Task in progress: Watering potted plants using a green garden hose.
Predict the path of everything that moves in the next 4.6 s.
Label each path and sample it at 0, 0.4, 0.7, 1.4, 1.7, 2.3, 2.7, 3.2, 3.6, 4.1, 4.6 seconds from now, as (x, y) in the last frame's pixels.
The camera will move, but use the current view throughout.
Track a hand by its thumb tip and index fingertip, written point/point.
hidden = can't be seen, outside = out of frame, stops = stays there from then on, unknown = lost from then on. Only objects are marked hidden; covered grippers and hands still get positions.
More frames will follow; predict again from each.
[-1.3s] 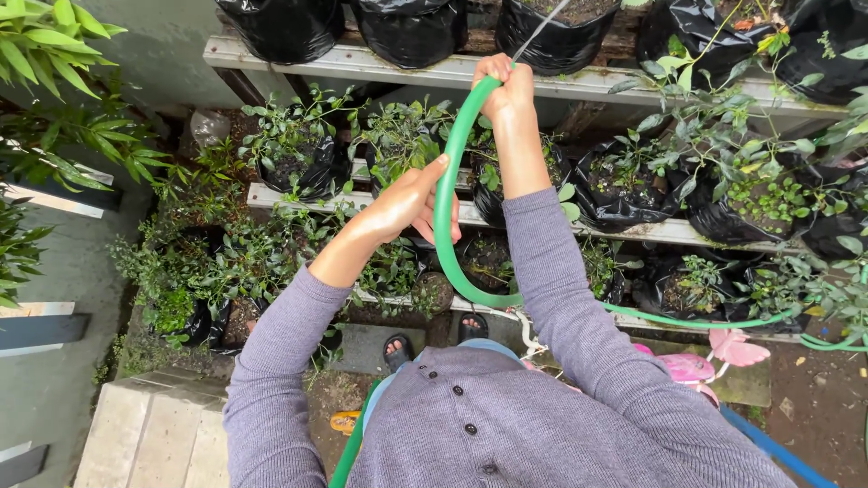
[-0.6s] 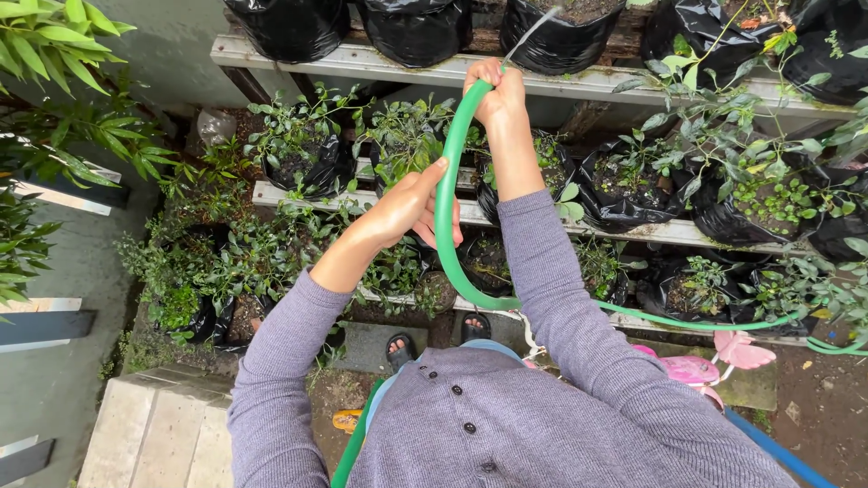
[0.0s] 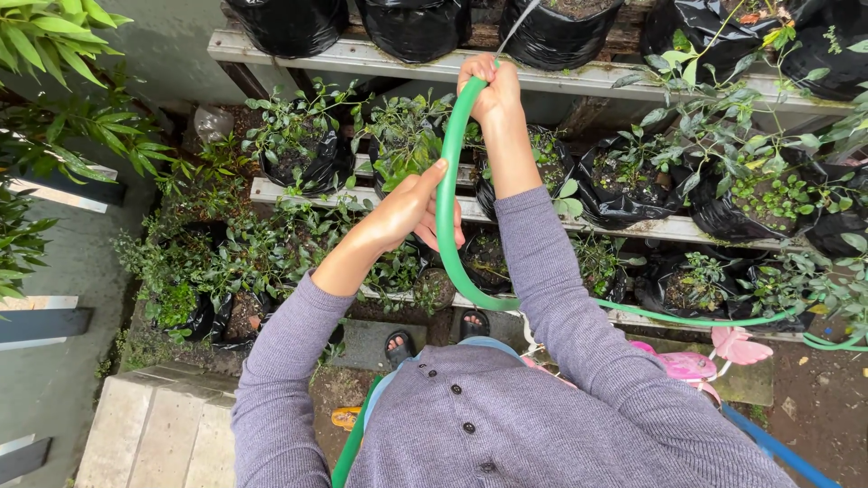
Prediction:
green garden hose: (445, 197) (434, 198) (434, 198) (461, 207) (461, 211) (383, 222) (376, 215) (376, 215) (373, 218) (373, 217) (398, 223)
left hand: (438, 161)/(457, 219) (424, 166)/(447, 221) (421, 165)/(447, 222) (456, 172)/(474, 232) (456, 183)/(475, 240) (357, 202)/(402, 249) (342, 191)/(387, 234) (339, 189)/(386, 234) (334, 192)/(380, 236) (336, 191)/(384, 240) (366, 196)/(408, 248)
right hand: (488, 52)/(495, 66) (468, 50)/(472, 64) (465, 48)/(473, 61) (520, 53)/(526, 71) (508, 60)/(515, 75) (370, 63)/(382, 76) (353, 69)/(367, 80) (353, 64)/(368, 75) (349, 61)/(360, 77) (356, 62)/(369, 75) (392, 69)/(406, 84)

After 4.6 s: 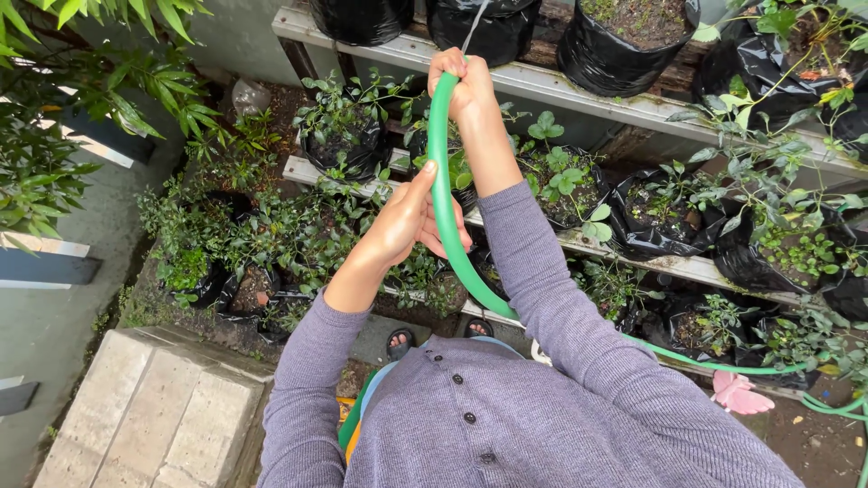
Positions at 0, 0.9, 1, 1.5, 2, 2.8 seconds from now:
left hand: (427, 161)/(457, 219) (422, 172)/(454, 229) (427, 173)/(459, 230) (444, 172)/(473, 229) (413, 175)/(448, 229) (427, 169)/(459, 222)
right hand: (454, 51)/(466, 68) (442, 58)/(453, 73) (447, 59)/(460, 73) (470, 56)/(481, 74) (429, 49)/(439, 65) (449, 49)/(461, 63)

